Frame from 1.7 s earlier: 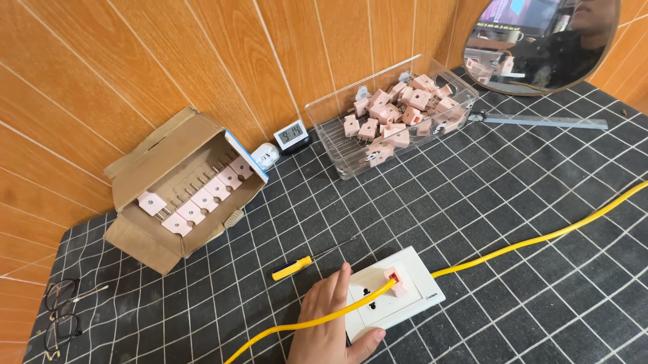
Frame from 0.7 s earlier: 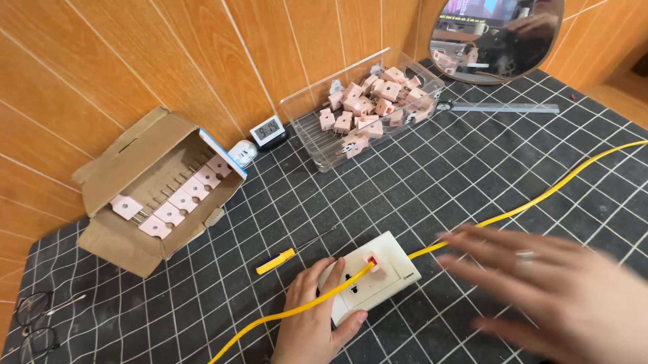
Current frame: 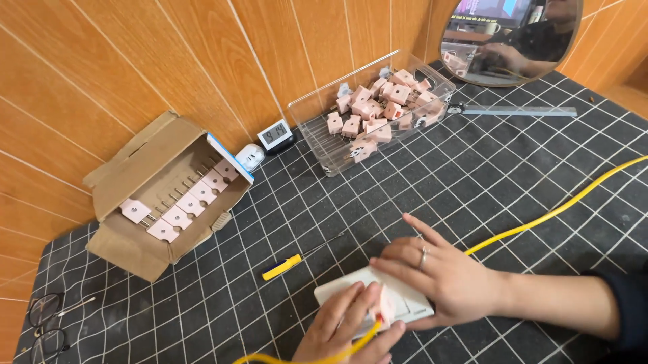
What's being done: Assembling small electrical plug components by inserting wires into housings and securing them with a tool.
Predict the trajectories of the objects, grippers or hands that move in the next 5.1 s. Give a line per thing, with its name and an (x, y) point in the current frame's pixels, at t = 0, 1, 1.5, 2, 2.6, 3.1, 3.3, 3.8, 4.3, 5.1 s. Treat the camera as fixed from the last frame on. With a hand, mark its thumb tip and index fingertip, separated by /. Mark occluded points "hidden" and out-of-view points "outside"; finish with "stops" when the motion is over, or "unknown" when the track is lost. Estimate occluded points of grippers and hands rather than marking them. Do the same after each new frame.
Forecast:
white power strip: (373, 300) (401, 187) (402, 187) (402, 187) (416, 171) stops
pink plug housing: (383, 306) (342, 278) (342, 278) (342, 278) (332, 241) (369, 239) (377, 234) stops
yellow-handled screwdriver: (291, 263) (291, 263) (291, 263) (291, 263) (291, 263) (291, 263) (290, 261) (320, 278) stops
yellow cable with stripped end: (329, 359) (248, 354) (248, 354) (248, 354) (255, 352) (258, 311) (308, 286) (252, 308) (253, 304) (253, 318)
left hand: (389, 350)/(397, 318) (355, 329)/(355, 306) (541, 330)/(551, 300) outside (340, 290)/(338, 291) (324, 285)/(328, 268) (285, 277)/(291, 253) (321, 289)/(319, 267) (321, 285)/(322, 268) (308, 284)/(319, 269)
right hand: (397, 327)/(374, 262) (403, 210)/(426, 165) (443, 79)/(445, 85) (386, 115)/(381, 118) (390, 204)/(376, 180) (369, 256)/(355, 241) (379, 239)/(361, 228) (384, 232)/(360, 224) (383, 231)/(358, 223) (379, 236)/(362, 228)

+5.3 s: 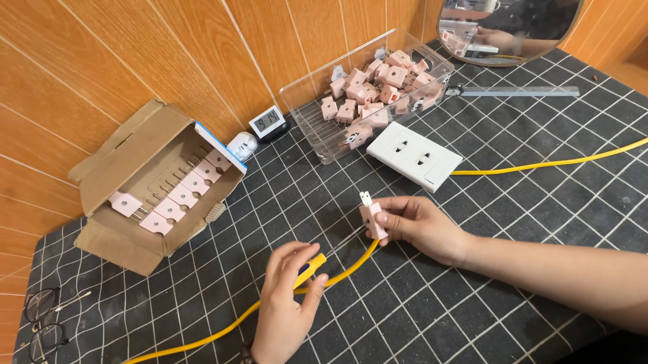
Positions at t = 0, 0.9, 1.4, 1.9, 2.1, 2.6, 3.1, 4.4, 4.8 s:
yellow-handled screwdriver: (315, 265) (313, 262) (315, 270) (315, 266) (315, 269) (316, 268) (316, 268) (344, 293) (342, 302)
yellow cable with stripped end: (250, 309) (246, 315) (247, 313) (250, 307) (247, 310) (250, 307) (250, 304) (263, 298) (262, 302)
left hand: (315, 274)/(317, 249) (309, 271)/(315, 254) (313, 273)/(312, 257) (319, 273)/(319, 253) (311, 274)/(310, 255) (320, 275)/(323, 256) (320, 275)/(322, 258) (343, 290)/(343, 274) (344, 282)/(342, 281)
right hand: (376, 219)/(360, 216) (376, 226)/(362, 218) (375, 235)/(363, 221) (376, 231)/(365, 216) (376, 235)/(365, 217) (377, 231)/(366, 213) (375, 228)/(372, 214) (373, 221)/(354, 225) (381, 203)/(359, 210)

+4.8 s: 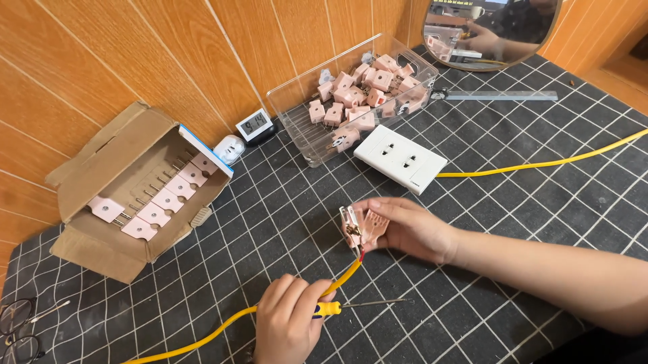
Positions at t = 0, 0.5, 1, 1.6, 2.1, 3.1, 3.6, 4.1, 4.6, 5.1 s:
pink plug housing: (371, 229) (378, 214) (384, 201) stops
yellow-handled screwdriver: (329, 308) (330, 305) (332, 306) (323, 287) (307, 275) (312, 273) (307, 271) (311, 275) (335, 307) (333, 307)
yellow cable with stripped end: (247, 310) (248, 308) (249, 309) (246, 307) (231, 321) (246, 309) (237, 316) (234, 319) (249, 314) (250, 313)
brass plug prong: (346, 218) (348, 212) (355, 215) (368, 216) (364, 219) (368, 218) (367, 219) (365, 220) (367, 224) (355, 222)
left hand: (331, 287)/(329, 287) (328, 286)/(329, 286) (327, 289)/(332, 288) (329, 295)/(322, 271) (310, 278)/(306, 263) (310, 286)/(320, 273) (301, 281)/(310, 264) (304, 278)/(307, 264) (334, 293)/(331, 294) (338, 293)/(331, 293)
right hand: (369, 207)/(347, 214) (373, 218)/(364, 197) (371, 217)/(363, 221) (373, 222)/(367, 216) (374, 225)/(367, 221) (373, 227)/(369, 225) (373, 231)/(368, 229) (371, 230)/(366, 228) (372, 226)/(366, 226) (367, 235)/(363, 236)

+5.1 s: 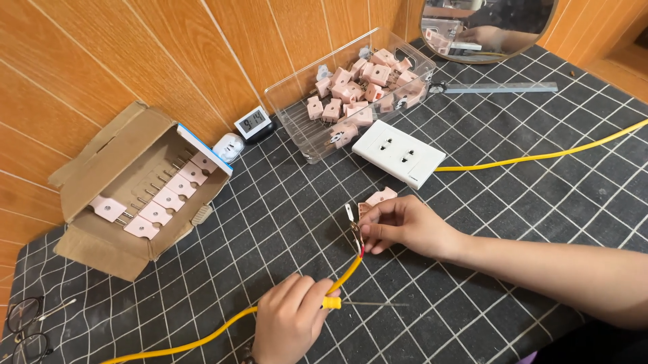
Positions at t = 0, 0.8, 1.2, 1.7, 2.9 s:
yellow-handled screwdriver: (331, 303) (304, 273) (309, 275) (303, 273) (327, 301)
yellow cable with stripped end: (249, 310) (228, 326) (233, 320) (239, 313) (246, 305)
brass plug prong: (352, 219) (340, 237) stops
left hand: (336, 290)/(329, 290) (307, 274)/(304, 261) (309, 280)/(309, 263) (306, 280)/(306, 262) (332, 283)/(324, 284)
right hand: (364, 232)/(361, 233) (368, 228)/(360, 228) (367, 228)/(362, 229) (368, 230)/(363, 231) (370, 218)/(367, 215)

